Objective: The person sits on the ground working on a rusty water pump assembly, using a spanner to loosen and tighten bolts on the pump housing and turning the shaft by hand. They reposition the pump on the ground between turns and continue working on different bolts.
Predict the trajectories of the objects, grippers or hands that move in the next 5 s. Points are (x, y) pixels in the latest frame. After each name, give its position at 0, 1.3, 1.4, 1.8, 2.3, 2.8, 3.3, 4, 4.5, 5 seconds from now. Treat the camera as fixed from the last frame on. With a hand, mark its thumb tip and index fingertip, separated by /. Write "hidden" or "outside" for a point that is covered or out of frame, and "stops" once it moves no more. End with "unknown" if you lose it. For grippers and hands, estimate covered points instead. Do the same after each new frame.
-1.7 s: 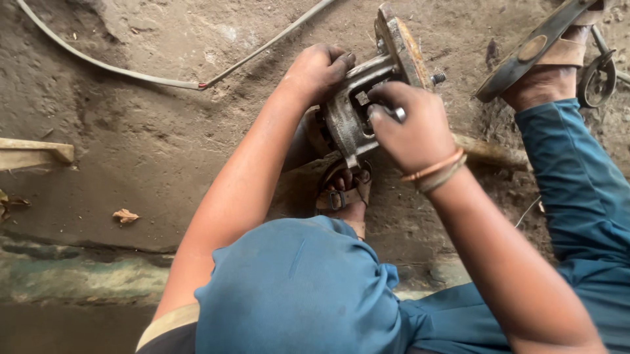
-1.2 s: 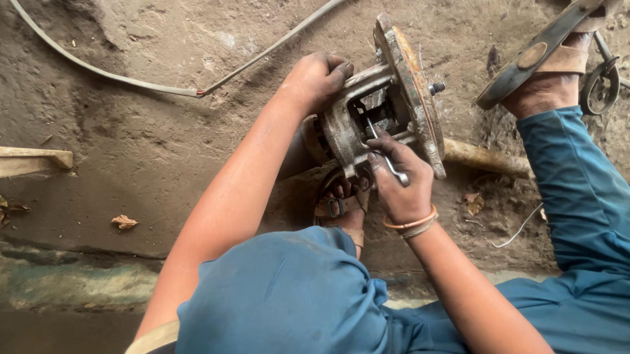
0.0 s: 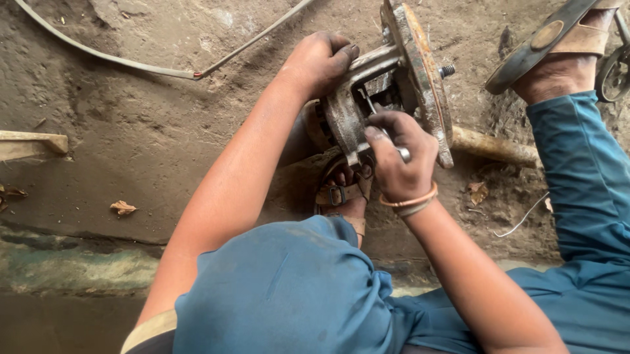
steel ring spanner: (384, 126) (385, 113) (385, 112) (397, 121) (386, 138) (384, 108) (383, 111) (343, 73) (383, 149) (390, 130)
left hand: (363, 44)/(359, 46) (362, 48)/(363, 53) (360, 48)/(362, 53) (361, 48)/(359, 53) (357, 49)/(355, 51) (355, 49)/(354, 63) (360, 46)/(360, 46) (359, 49)/(359, 31) (362, 46)/(360, 51) (362, 48)/(361, 51)
right hand: (375, 129)/(372, 121) (372, 114)/(373, 96) (372, 110)/(373, 92) (383, 120)/(380, 105) (380, 148)/(375, 135) (366, 97)/(359, 97) (366, 114)/(368, 92) (334, 70)/(344, 68) (374, 180)/(377, 135) (387, 140)/(390, 116)

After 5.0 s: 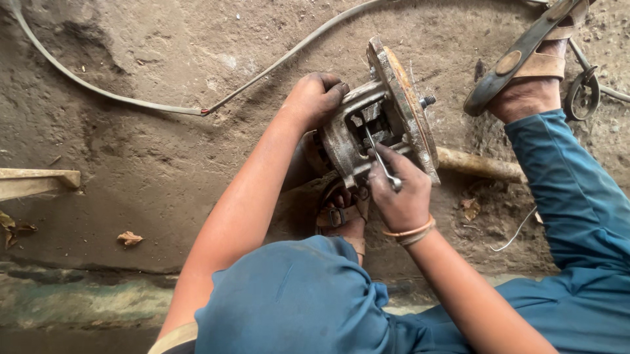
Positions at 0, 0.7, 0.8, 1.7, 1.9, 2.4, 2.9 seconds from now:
steel ring spanner: (379, 155) (379, 153) (378, 155) (371, 141) (368, 131) (361, 125) (360, 133)
right hand: (377, 164)/(378, 143) (384, 168)/(377, 151) (382, 168)/(375, 152) (364, 131)/(360, 132) (358, 119)/(360, 126) (350, 115)/(357, 120) (349, 126)/(356, 124)

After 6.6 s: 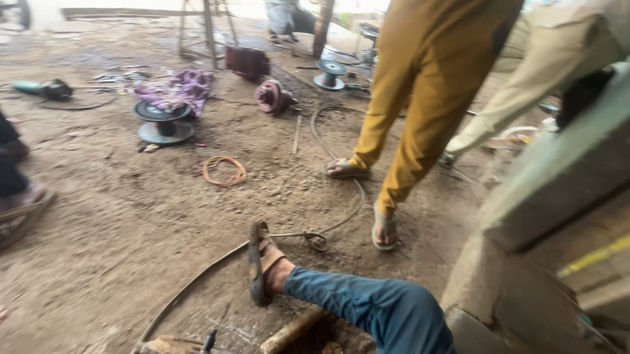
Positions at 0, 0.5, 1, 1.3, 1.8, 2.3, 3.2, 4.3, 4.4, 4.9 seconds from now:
right hand: (254, 242)/(248, 251) (244, 247)/(242, 256) (246, 253)/(242, 258) (235, 284)/(234, 273) outside outside outside outside outside outside

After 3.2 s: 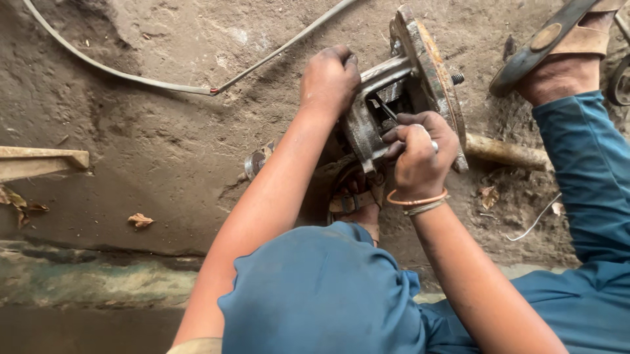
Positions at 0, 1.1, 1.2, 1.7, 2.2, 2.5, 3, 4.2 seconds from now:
steel ring spanner: (404, 124) (403, 97) (398, 96) (403, 101) (399, 113) (415, 115) (393, 141) (405, 110)
right hand: (411, 128)/(399, 122) (409, 90)/(395, 101) (410, 91)/(396, 101) (402, 100)/(394, 96) (401, 116)/(396, 106) (409, 121)/(406, 106) (397, 156)/(395, 136) (399, 99)/(388, 115)

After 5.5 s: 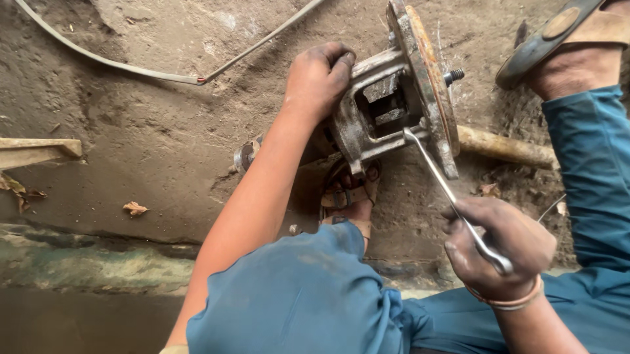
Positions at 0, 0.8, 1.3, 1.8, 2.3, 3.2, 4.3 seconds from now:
steel ring spanner: (455, 200) (419, 165) (412, 153) (418, 165) (410, 158) (418, 126) (405, 60)
left hand: (350, 55)/(349, 59) (363, 65)/(353, 73) (367, 58)/(356, 80) (365, 55)/(355, 70) (366, 52)/(361, 68) (367, 53)/(362, 59) (358, 49)/(358, 56)
right hand: (454, 214)/(454, 201) (434, 173)/(425, 173) (426, 157)/(417, 163) (433, 171)/(422, 173) (424, 158)/(416, 159) (433, 113)/(419, 111) (374, 45)/(371, 59)

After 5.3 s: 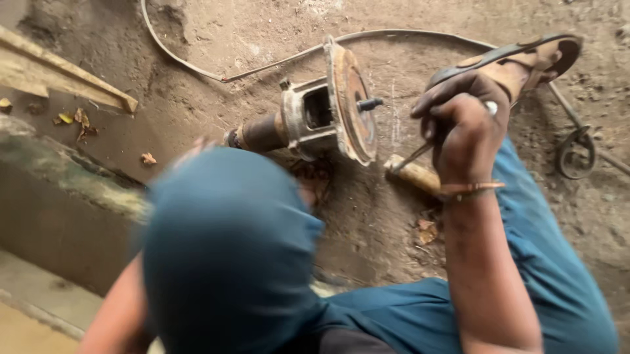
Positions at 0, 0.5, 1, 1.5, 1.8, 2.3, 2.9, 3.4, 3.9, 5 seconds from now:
rusty water pump assembly: (317, 111) (317, 111) (317, 111) (324, 115) (337, 122) (339, 125) (304, 87) (291, 89) (308, 118) (310, 137)
steel ring spanner: (435, 144) (431, 133) (330, 150) (419, 132) (416, 154) (414, 162) (374, 111) (367, 103) (384, 140) (315, 213)
left hand: (225, 163)/(213, 146) (196, 217)/(183, 201) (261, 115)/(261, 89) (307, 70)/(313, 74) (295, 60)/(312, 75) (307, 61)/(305, 77) (269, 34)/(268, 48) (251, 68)/(256, 78) (281, 114)/(279, 91) (293, 115)/(295, 95)
right hand: (451, 106)/(437, 106) (441, 90)/(445, 136) (328, 159)/(326, 145) (395, 151)/(395, 145) (410, 136)/(409, 140) (396, 149)/(399, 147) (370, 105)/(367, 108) (348, 113)/(346, 107) (362, 152)/(359, 143) (325, 239)/(326, 212)

